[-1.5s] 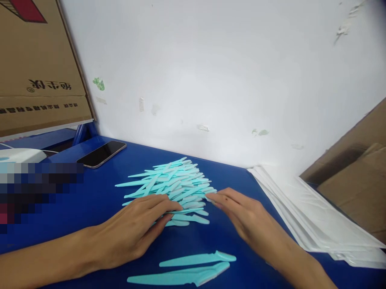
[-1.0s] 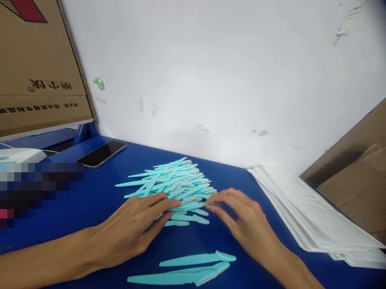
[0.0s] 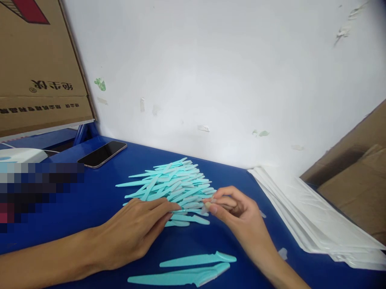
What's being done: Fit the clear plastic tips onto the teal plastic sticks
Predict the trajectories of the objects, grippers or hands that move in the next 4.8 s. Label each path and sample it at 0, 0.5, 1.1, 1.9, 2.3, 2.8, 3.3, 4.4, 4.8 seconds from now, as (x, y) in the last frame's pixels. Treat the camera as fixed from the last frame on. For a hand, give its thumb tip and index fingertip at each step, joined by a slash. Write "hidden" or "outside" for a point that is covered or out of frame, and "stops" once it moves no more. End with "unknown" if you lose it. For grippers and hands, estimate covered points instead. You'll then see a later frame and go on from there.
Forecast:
teal plastic stick: (180, 211) (181, 210) (182, 220) hidden hidden hidden hidden hidden hidden
teal plastic stick: (198, 260) (198, 260) (198, 260) (198, 260) (203, 259) (196, 242) (187, 223) (184, 197) (184, 197)
clear plastic tip: (205, 207) (200, 210) (193, 221) hidden hidden hidden hidden hidden hidden
clear plastic tip: (262, 214) (262, 214) (262, 214) (262, 214) (260, 213) (230, 198) (216, 195) hidden hidden
left hand: (167, 215)/(181, 211) (168, 216)/(182, 210) (155, 222)/(184, 219) (160, 198)/(180, 180) (179, 266)/(186, 258) (169, 237)/(175, 243) (169, 220)/(174, 226) (168, 196)/(169, 201) (170, 197)/(171, 201)
right hand: (209, 203)/(213, 201) (206, 208)/(216, 213) (195, 223)/(209, 234) (259, 206)/(254, 201) (252, 207)/(253, 212) (230, 197)/(222, 195) (225, 198)/(225, 201) (226, 194)/(229, 200) (223, 195)/(225, 201)

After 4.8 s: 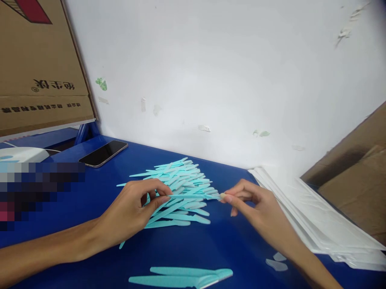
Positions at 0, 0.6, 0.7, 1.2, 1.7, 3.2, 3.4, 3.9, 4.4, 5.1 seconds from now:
teal plastic stick: (173, 282) (173, 282) (173, 282) (173, 282) (181, 251) (179, 221) (179, 221) hidden hidden hidden
teal plastic stick: (191, 272) (191, 272) (191, 272) (191, 272) (196, 254) (189, 248) (189, 248) (189, 248) (189, 242) (188, 225)
clear plastic tip: (218, 197) (203, 206) (203, 203) hidden hidden hidden hidden hidden hidden hidden
clear plastic tip: (276, 265) (276, 265) (276, 265) (276, 265) (269, 254) (190, 219) (188, 219) hidden hidden hidden
clear plastic tip: (280, 257) (280, 257) (280, 257) (280, 257) (280, 257) (280, 257) (280, 257) (280, 257) (275, 254) (261, 241)
left hand: (171, 196)/(171, 200) (165, 197)/(174, 197) (167, 197)/(173, 198) (169, 212)/(179, 210) (170, 250)/(182, 253) (170, 220)/(176, 227) (168, 225)/(177, 230) (160, 198)/(180, 179) (167, 239)/(182, 242) (171, 225)/(177, 230)
right hand: (223, 194)/(225, 200) (208, 205)/(210, 212) (209, 204)/(208, 205) (246, 230)/(239, 219) (278, 259)/(261, 245) (203, 226)/(189, 217) (199, 228)/(187, 222) (243, 187)/(241, 188) (278, 261)/(266, 249) (269, 251)/(264, 246)

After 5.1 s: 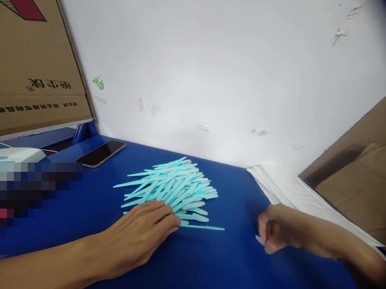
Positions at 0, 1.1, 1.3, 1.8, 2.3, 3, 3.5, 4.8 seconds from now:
teal plastic stick: (188, 226) (184, 208) (184, 207) (182, 215) (183, 215) hidden hidden hidden
pile of teal plastic sticks: (173, 190) (173, 190) (173, 190) (173, 190) (173, 190) (177, 196) stops
clear plastic tip: (261, 241) (226, 202) (222, 205) (206, 219) (206, 216) hidden hidden hidden
left hand: (171, 226)/(177, 231) (169, 211)/(176, 213) (169, 211)/(176, 212) (171, 214)/(180, 216) (172, 217)/(184, 216) (167, 194)/(167, 187) (157, 185)/(145, 191) (163, 191)/(160, 187)
right hand: (269, 250)/(263, 245) (227, 204)/(222, 204) (226, 207)/(217, 205) (209, 223)/(200, 217) (211, 218)/(202, 211) (219, 208)/(206, 203) (218, 210)/(206, 206) (209, 224)/(200, 219)

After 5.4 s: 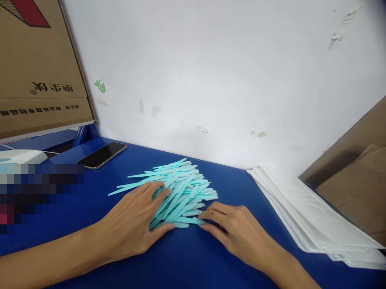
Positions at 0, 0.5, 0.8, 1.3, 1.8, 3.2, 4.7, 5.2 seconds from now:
pile of teal plastic sticks: (176, 194) (176, 194) (176, 192) (175, 194) (176, 195) (176, 201) (173, 206) (175, 194)
left hand: (171, 223)/(171, 190) (167, 221)/(179, 197) (165, 222)/(183, 203) (161, 225)/(187, 221) (163, 231)/(189, 228) (165, 235)/(188, 214) (173, 176)/(173, 159) (187, 173)/(191, 161)
right hand: (204, 225)/(198, 222) (204, 223)/(198, 220) (205, 218)/(201, 217) (207, 219)/(208, 212) (202, 228)/(197, 197) (194, 244)/(188, 213) (171, 280)/(158, 216) (161, 236)/(159, 194)

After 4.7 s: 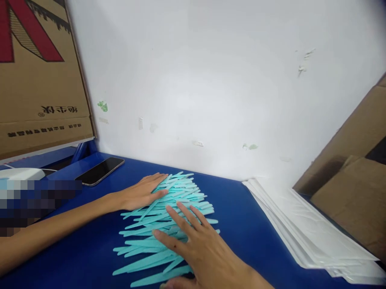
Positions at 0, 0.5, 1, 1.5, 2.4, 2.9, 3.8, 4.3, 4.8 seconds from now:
pile of teal plastic sticks: (169, 222) (171, 210) (182, 203) stops
left hand: (168, 192)/(169, 175) (181, 189)/(186, 176) (199, 186)/(200, 176) (192, 166)/(193, 170) (158, 173)/(163, 168) (151, 174)/(151, 181) (150, 207)/(151, 208) (165, 239)/(165, 242) (165, 241)/(167, 242)
right hand: outside/(153, 233) (155, 254)/(154, 211) (166, 225)/(172, 197) (182, 217)/(181, 193) (232, 178)/(221, 182) (224, 183)/(221, 180) (231, 187)/(226, 177) (228, 189)/(224, 178) (225, 190)/(222, 181)

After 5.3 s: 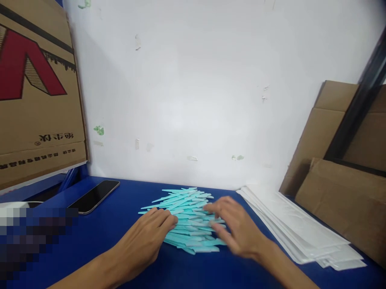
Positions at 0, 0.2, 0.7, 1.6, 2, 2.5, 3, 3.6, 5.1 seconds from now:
teal plastic stick: (182, 223) (182, 226) (182, 224) (171, 275) stops
teal plastic stick: hidden hidden hidden hidden (179, 241) (182, 233) (183, 230) (178, 239) (175, 260)
clear plastic tip: (198, 237) (195, 227) (209, 224) (231, 218) (247, 241) (247, 241) (247, 241) (247, 241) hidden
clear plastic tip: hidden hidden hidden hidden hidden (198, 235) (196, 229) (230, 207) (225, 245)
left hand: (159, 226)/(174, 231) (157, 229)/(178, 232) (147, 235)/(186, 220) (175, 249)/(180, 245) (173, 242)/(175, 243) (174, 235)/(174, 243) (175, 235)/(185, 225) (171, 233)/(179, 236) (169, 241)/(176, 230)
right hand: (211, 221)/(203, 212) (196, 235)/(190, 230) (211, 226)/(189, 221) (232, 218)/(227, 219) (221, 209)/(228, 220) (200, 245)/(200, 241) (202, 233)/(193, 227) (230, 208)/(230, 209) (222, 254)/(226, 248)

